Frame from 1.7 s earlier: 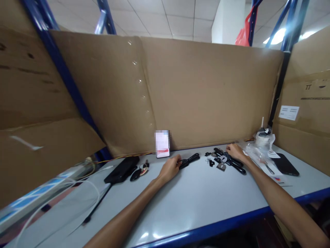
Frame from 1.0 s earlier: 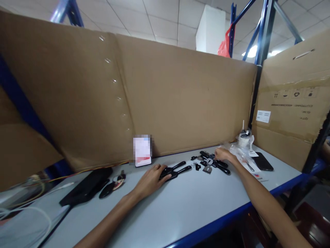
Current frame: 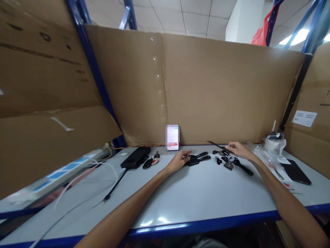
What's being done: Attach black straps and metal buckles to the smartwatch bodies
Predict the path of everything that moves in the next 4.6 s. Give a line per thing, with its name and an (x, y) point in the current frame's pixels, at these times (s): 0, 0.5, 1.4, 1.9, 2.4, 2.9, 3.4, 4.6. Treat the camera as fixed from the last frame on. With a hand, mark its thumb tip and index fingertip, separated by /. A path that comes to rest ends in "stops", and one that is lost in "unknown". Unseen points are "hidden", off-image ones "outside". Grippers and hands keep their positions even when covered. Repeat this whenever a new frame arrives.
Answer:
black smartwatch with strap: (225, 149) (197, 174) (195, 169) (197, 171) (194, 153) (197, 168) (195, 165) (196, 155)
black smartwatch with strap: (192, 158) (190, 159) (190, 158) (193, 158) (192, 158) (191, 158) (193, 158) (192, 151)
black smartwatch with strap: (193, 162) (193, 162) (193, 161) (196, 161) (194, 161) (193, 161) (195, 160) (195, 153)
left hand: (189, 158)/(192, 152) (186, 153)/(190, 153) (187, 156)/(192, 156) (198, 160)/(198, 163) (201, 153)/(197, 159) (186, 148)/(188, 149) (192, 162)/(193, 155) (196, 156)/(194, 149)
right hand: (226, 147)/(227, 152) (203, 177)/(201, 173) (207, 169)/(203, 170) (210, 169)/(209, 171) (199, 161)/(200, 165) (203, 170)/(206, 171) (201, 165)/(201, 164) (238, 154)/(238, 155)

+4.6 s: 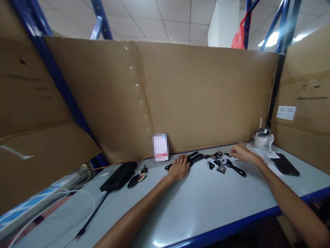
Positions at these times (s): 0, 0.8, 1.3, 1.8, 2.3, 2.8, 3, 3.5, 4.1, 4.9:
black smartwatch with strap: (229, 164) (231, 163) (223, 150) (196, 179) (195, 181) stops
black smartwatch with strap: (185, 158) (191, 154) stops
black smartwatch with strap: (188, 160) (193, 155) (190, 157) stops
left hand: (189, 164)/(187, 156) (191, 159)/(193, 153) (182, 157)/(186, 150) (194, 185)/(197, 175) (192, 185)/(193, 181) (192, 185)/(192, 182) (191, 185)/(192, 183) (192, 186)/(192, 182) stops
right hand: (231, 155)/(231, 156) (233, 166)/(236, 166) (227, 155)/(231, 159) (203, 179)/(205, 181) (204, 168)/(204, 170) (219, 152)/(220, 156) (224, 152)/(221, 156) (219, 156)/(219, 158) (212, 169)/(211, 164) (210, 164)/(211, 161)

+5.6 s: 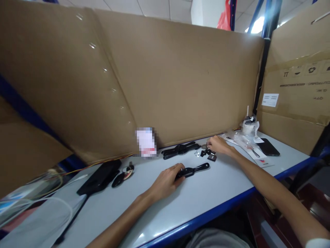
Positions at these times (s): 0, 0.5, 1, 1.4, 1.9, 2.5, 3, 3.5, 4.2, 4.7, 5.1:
black smartwatch with strap: (188, 172) (189, 171) (190, 172) (179, 159) (187, 161) (186, 163) stops
square silver metal plate: (212, 157) (212, 158) (211, 155) (195, 157) (188, 161) (184, 162) stops
left hand: (181, 177)/(184, 174) (184, 177)/(183, 177) (187, 170)/(179, 181) (179, 157)/(178, 167) (186, 158)/(186, 168) (189, 162)/(187, 169) (187, 162)/(186, 169) (188, 163)/(186, 169) (187, 162)/(184, 170) stops
right hand: (210, 146)/(209, 147) (212, 160)/(213, 156) (214, 161)/(214, 156) (195, 160)/(200, 157) (189, 161)/(194, 162) (188, 164)/(191, 164) (189, 163)/(191, 164) (190, 160)/(193, 163) (197, 155)/(201, 153) (208, 150)/(209, 150) (218, 146)/(219, 147)

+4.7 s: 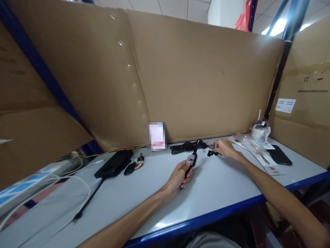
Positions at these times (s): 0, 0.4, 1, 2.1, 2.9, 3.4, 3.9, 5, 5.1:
right hand: (214, 150)/(216, 151) (225, 148)/(226, 149) (221, 155)/(223, 152) (222, 150)/(224, 149) (214, 146)/(214, 147) (206, 154)/(204, 156) (206, 157)/(202, 157) (217, 156)/(213, 150) (217, 156)/(212, 151)

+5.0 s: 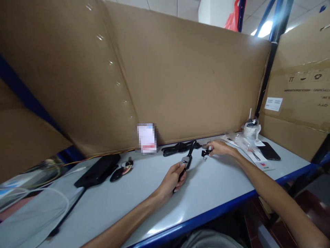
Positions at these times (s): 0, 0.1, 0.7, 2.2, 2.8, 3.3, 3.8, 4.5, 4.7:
small black buckle piece: (209, 151) (209, 151) (209, 152) (193, 156) (189, 160) (187, 162) (185, 158) stops
left hand: (190, 162)/(184, 170) (189, 162)/(184, 170) (190, 162)/(184, 170) (191, 163)/(188, 169) (189, 160)/(190, 167) (192, 163)/(189, 169) (188, 159)/(187, 166) (188, 160)/(188, 168) (188, 161)/(188, 169)
right hand: (211, 155)/(206, 150) (210, 156)/(206, 151) (211, 158)/(208, 150) (194, 155)/(194, 152) (189, 158)/(192, 156) (190, 160)/(190, 161) (190, 159)/(193, 160) (189, 162)/(193, 161) (190, 162)/(192, 163)

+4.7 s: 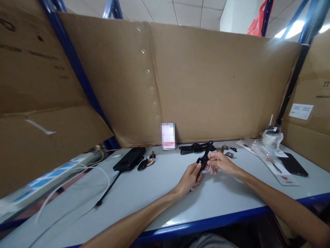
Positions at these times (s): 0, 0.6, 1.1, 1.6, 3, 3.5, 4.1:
black smartwatch with strap: (202, 163) (202, 163) (202, 164) (204, 164) (203, 170) stops
left hand: (204, 162)/(203, 170) (204, 162)/(201, 170) (205, 163)/(199, 172) (206, 164)/(200, 172) (208, 163)/(203, 173) (208, 167)/(202, 173) (206, 170)/(203, 171)
right hand: (205, 164)/(207, 165) (206, 161)/(209, 165) (236, 152)/(237, 154) (237, 159)/(237, 160) (205, 162)/(205, 168) (203, 165)/(202, 166) (205, 162)/(207, 166)

